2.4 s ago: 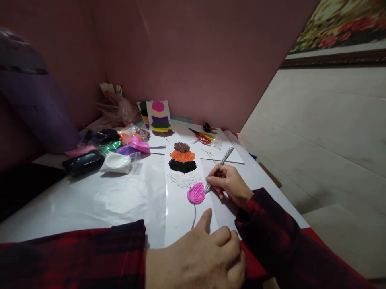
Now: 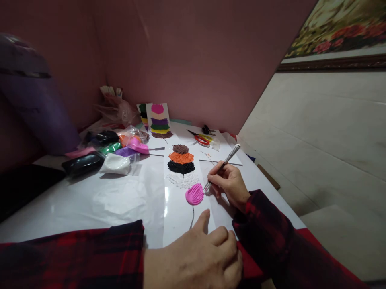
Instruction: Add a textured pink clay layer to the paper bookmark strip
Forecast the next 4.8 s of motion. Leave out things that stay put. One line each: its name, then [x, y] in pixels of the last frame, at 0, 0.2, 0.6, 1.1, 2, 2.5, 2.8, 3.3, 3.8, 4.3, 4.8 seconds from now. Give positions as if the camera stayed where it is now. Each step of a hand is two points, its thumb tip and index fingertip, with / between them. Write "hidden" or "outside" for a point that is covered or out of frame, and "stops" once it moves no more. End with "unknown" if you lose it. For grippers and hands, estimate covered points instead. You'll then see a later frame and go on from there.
small metal fork: [222, 167] [220, 169] [219, 168] [226, 165] [207, 170] [188, 158] [184, 157] [166, 151] [171, 160] [172, 172] [173, 174]
left hand: [237, 262]/[234, 257] [238, 262]/[234, 257] [239, 264]/[235, 257] [238, 260]/[233, 256] [216, 176]/[212, 190] [200, 161]/[193, 176] [192, 155]/[186, 169] [176, 151]/[171, 163] [181, 158]/[176, 170] [183, 171]/[178, 181] [182, 174]/[179, 183]
right hand: [207, 175]/[214, 175] [205, 178]/[212, 178] [206, 179]/[212, 177] [209, 170]/[215, 171] [211, 194]/[206, 207] [201, 188]/[203, 196] [198, 191]/[203, 194] [196, 195]/[188, 196] [200, 186]/[197, 189] [200, 181]/[199, 183] [199, 183]/[199, 185]

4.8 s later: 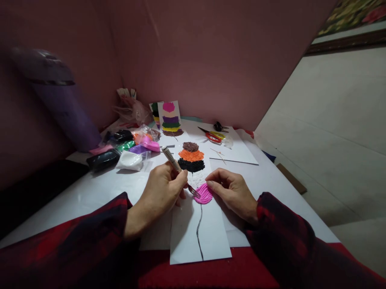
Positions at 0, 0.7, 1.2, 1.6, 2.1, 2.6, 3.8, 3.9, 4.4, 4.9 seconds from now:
small metal fork: [180, 172] [181, 171] [180, 169] [179, 167] [175, 165] [175, 164] [167, 157] [166, 156] [176, 162] [178, 166]
left hand: [190, 173]/[186, 182] [188, 171]/[185, 180] [189, 171]/[185, 175] [190, 170]/[183, 173] [186, 165]/[177, 168] [185, 167]/[176, 168] [175, 158]/[171, 160] [175, 154]/[172, 160] [185, 163]/[183, 171] [186, 166]/[182, 174]
right hand: [207, 182]/[208, 184] [202, 198]/[226, 213] [199, 213]/[223, 215] [199, 210]/[223, 215] [193, 230]/[212, 233] [177, 241]/[194, 244] stops

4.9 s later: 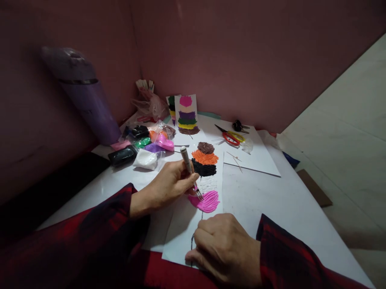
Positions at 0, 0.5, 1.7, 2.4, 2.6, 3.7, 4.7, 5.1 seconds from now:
small metal fork: [192, 173] [189, 171] [188, 166] [191, 170] [190, 170] [185, 163] [193, 173] [190, 170]
left hand: [200, 175]/[195, 183] [196, 173]/[188, 179] [198, 167]/[191, 171] [198, 174]/[191, 180] [196, 174]/[190, 179] [193, 166]/[187, 172] [197, 176]/[192, 182] [195, 174]/[188, 180]

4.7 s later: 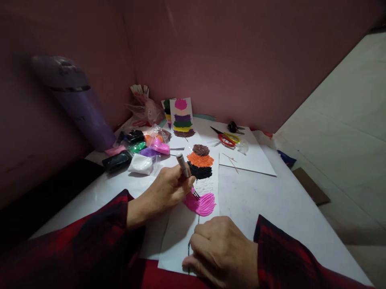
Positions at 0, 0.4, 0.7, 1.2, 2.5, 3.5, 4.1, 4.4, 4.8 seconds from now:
small metal fork: [188, 177] [185, 173] [182, 171] [184, 172] [188, 176] [182, 172] [182, 173] [181, 172] [179, 169]
left hand: [193, 179]/[187, 186] [190, 177]/[183, 184] [187, 174]/[181, 181] [192, 174]/[186, 181] [192, 180]/[186, 186] [185, 175]/[181, 181] [187, 177]/[182, 183] [186, 174]/[180, 179] [183, 172]/[178, 178]

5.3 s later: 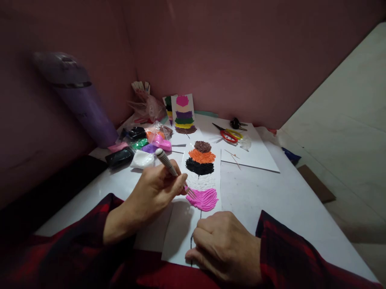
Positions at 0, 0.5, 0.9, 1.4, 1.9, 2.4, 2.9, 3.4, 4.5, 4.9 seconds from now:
small metal fork: [177, 174] [181, 182] [179, 178] [175, 174] [177, 180] [183, 185] [184, 184] [179, 179] [173, 175] [176, 177]
left hand: [186, 174]/[181, 184] [187, 183]/[184, 193] [183, 179]/[180, 190] [180, 176]/[179, 185] [187, 181]/[185, 191] [192, 186]/[189, 196] [189, 186]/[187, 197] [184, 182]/[181, 193] [177, 175]/[174, 185] [180, 178]/[177, 189]

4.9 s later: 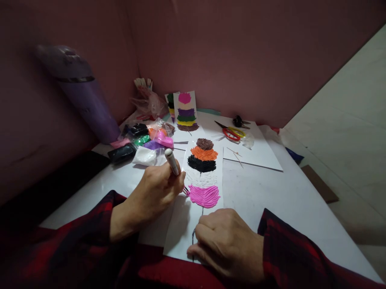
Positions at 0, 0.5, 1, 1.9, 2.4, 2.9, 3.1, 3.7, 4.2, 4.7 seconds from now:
left hand: [183, 174]/[179, 185] [180, 169]/[178, 178] [183, 171]/[180, 178] [185, 174]/[182, 183] [181, 170]/[179, 178] [188, 179]/[186, 189] [187, 179]/[186, 191] [186, 179]/[184, 190] [183, 176]/[180, 187] [183, 175]/[181, 186]

